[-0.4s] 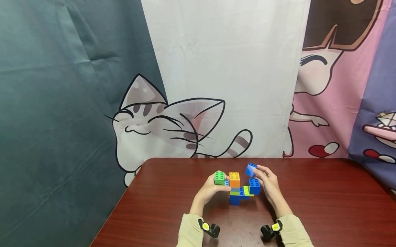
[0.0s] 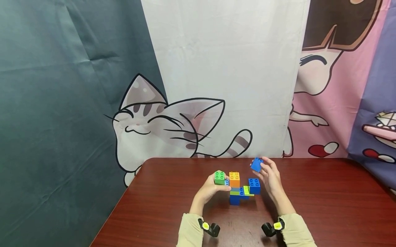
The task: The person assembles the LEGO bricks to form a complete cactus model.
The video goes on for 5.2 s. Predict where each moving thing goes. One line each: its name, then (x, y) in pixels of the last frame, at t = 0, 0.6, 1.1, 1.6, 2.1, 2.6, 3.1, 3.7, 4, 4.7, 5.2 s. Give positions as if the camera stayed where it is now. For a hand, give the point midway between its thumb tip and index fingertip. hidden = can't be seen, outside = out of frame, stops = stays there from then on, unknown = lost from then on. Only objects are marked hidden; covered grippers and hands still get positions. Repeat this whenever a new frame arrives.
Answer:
blue square LEGO brick: (257, 165) (251, 162) (246, 163) (242, 164) (238, 167) stops
right hand: (262, 161) (253, 158) (248, 160) (243, 161) (237, 164) stops

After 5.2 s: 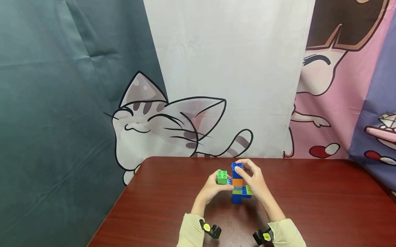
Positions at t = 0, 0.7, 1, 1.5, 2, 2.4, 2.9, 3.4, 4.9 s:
blue square LEGO brick: (238, 170) (237, 171) (238, 171) (238, 170) (239, 168) (242, 164) (246, 163) (246, 164) (238, 162)
multicolored LEGO cactus model: (238, 189) (238, 190) (239, 190) (239, 189) (239, 189) (241, 187) (245, 188) (245, 188) (239, 181)
left hand: (231, 182) (231, 183) (232, 182) (232, 181) (233, 179) (232, 176) (234, 175) (236, 177) (227, 174)
right hand: (236, 166) (236, 168) (237, 169) (239, 168) (242, 169) (246, 164) (249, 162) (250, 162) (255, 183)

